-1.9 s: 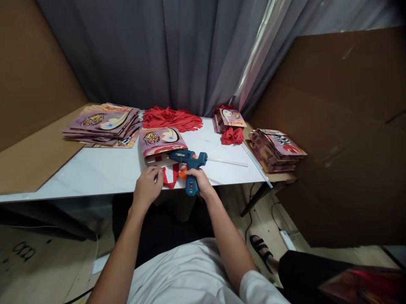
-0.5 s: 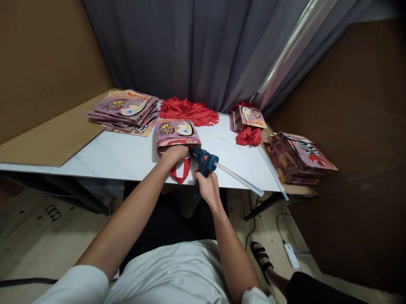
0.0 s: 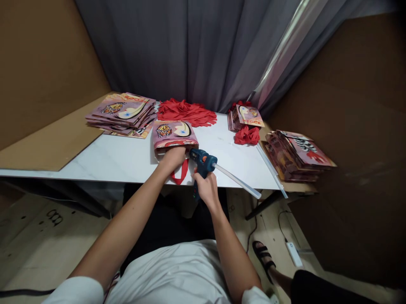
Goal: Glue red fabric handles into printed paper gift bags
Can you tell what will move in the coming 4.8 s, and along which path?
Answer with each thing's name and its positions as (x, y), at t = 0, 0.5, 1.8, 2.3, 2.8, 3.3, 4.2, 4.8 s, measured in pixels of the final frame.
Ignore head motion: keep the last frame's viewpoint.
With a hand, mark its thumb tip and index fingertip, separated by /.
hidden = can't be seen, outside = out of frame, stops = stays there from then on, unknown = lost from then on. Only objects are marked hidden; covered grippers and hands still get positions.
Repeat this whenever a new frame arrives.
left hand: (185, 151)/(188, 149) (186, 162)/(188, 160) (184, 155)/(188, 156) (188, 162)/(188, 160) (188, 164)/(187, 161) (188, 163)/(187, 161) (184, 161)/(188, 163) (183, 162)/(187, 165)

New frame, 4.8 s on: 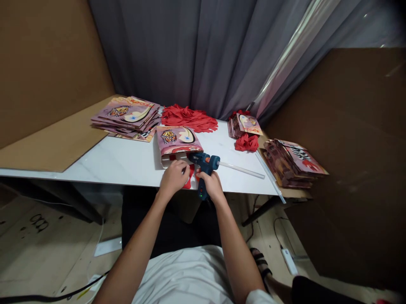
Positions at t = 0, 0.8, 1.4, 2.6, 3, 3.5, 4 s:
teal hot glue gun: (205, 165) (205, 164) (207, 167) (198, 171) (196, 170) (195, 169) (199, 168)
left hand: (188, 167)/(191, 169) (188, 166)/(191, 170) (188, 166)/(191, 169) (175, 181)/(176, 172) stops
right hand: (198, 173)/(196, 173) (199, 171)/(200, 177) (200, 174)/(198, 174) (195, 181)/(193, 179) (194, 181)/(193, 181) (193, 180)/(193, 181) (196, 179)/(197, 180)

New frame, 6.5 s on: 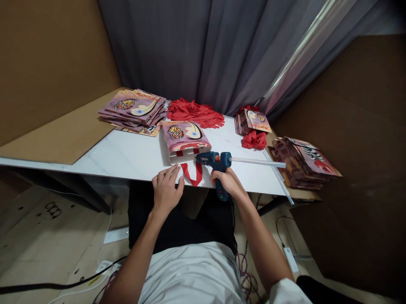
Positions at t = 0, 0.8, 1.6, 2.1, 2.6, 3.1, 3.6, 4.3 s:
teal hot glue gun: (218, 165) (222, 164) (225, 160) (238, 168) (241, 157) stops
left hand: (181, 176)/(182, 167) (181, 176)/(182, 167) (181, 177)/(182, 167) (181, 176)/(181, 167) (180, 176)/(180, 167) (180, 177)/(180, 167) (181, 177)/(181, 167) (171, 166)/(174, 162)
right hand: (214, 176)/(215, 180) (218, 175)/(219, 179) (223, 171)/(220, 172) (235, 180)/(230, 174) (240, 154)/(238, 157) (241, 160)/(241, 168) (243, 159)/(242, 168) (202, 160)/(200, 162)

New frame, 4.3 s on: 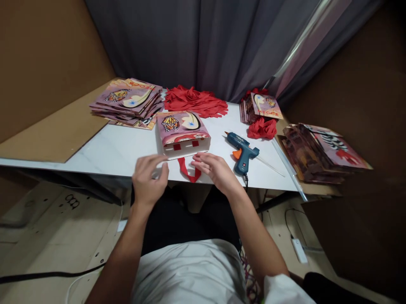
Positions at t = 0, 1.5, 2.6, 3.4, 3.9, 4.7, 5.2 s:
printed paper gift bag: (183, 134) (180, 131) (180, 132) (181, 132) (183, 129) (195, 145) (196, 143)
left hand: (165, 162)/(169, 157) (174, 139)/(181, 137) (195, 152)/(188, 146) (195, 154)/(187, 146) (185, 143)/(189, 129) (195, 178)/(197, 175) (181, 147)/(165, 123)
right hand: (199, 155)/(198, 156) (180, 151)/(181, 146) (185, 153)/(187, 144) (187, 153)/(189, 143) (201, 157)/(197, 157) (191, 119)/(186, 121) (217, 137)/(218, 125)

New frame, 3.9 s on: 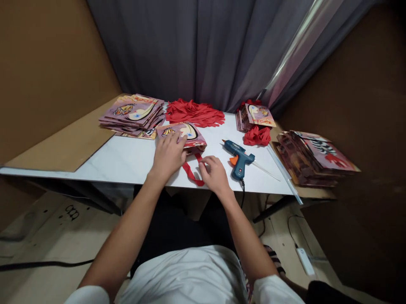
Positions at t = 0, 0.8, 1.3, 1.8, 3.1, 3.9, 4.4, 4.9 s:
printed paper gift bag: (183, 139) (194, 153) (195, 151) (184, 146) (174, 145) (170, 149) stops
red fabric ribbon: hidden hidden hidden hidden hidden (183, 106) (208, 91) (210, 106)
left hand: (184, 152)/(188, 139) (194, 184)/(196, 181) (180, 155)/(166, 134) (169, 158)/(164, 142) (183, 175)/(189, 170) (179, 184)/(180, 171) (167, 191)/(177, 172) (174, 188)/(181, 169)
right hand: (200, 164)/(196, 164) (190, 129)/(186, 132) (214, 146)/(215, 134) (199, 158)/(204, 142) (217, 142)/(219, 149) (183, 102)/(181, 103) (208, 57)/(205, 61) unknown

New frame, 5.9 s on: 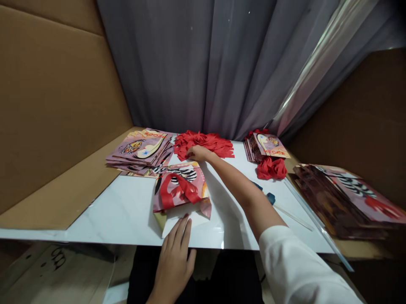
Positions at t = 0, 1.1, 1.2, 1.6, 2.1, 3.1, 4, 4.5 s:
printed paper gift bag: (181, 193) (181, 193) (181, 193) (181, 193) (183, 206) (216, 213) (215, 207) (216, 211)
red fabric ribbon: (188, 155) (204, 124) (209, 114) (237, 110) (229, 269) (216, 256) (228, 301) (215, 249)
left hand: (185, 243)/(192, 219) (186, 243)/(191, 218) (187, 242)/(191, 218) (187, 240)/(193, 218) (186, 240)/(195, 230) (197, 245)/(193, 231) (205, 250)/(203, 241) (202, 248)/(197, 251)
right hand: (191, 157)/(187, 157) (201, 107)/(202, 111) (213, 89)/(210, 96) (245, 43)/(236, 58) (226, 271)/(221, 278) (207, 249)/(202, 249) (207, 239)/(208, 245) (204, 246)/(206, 243)

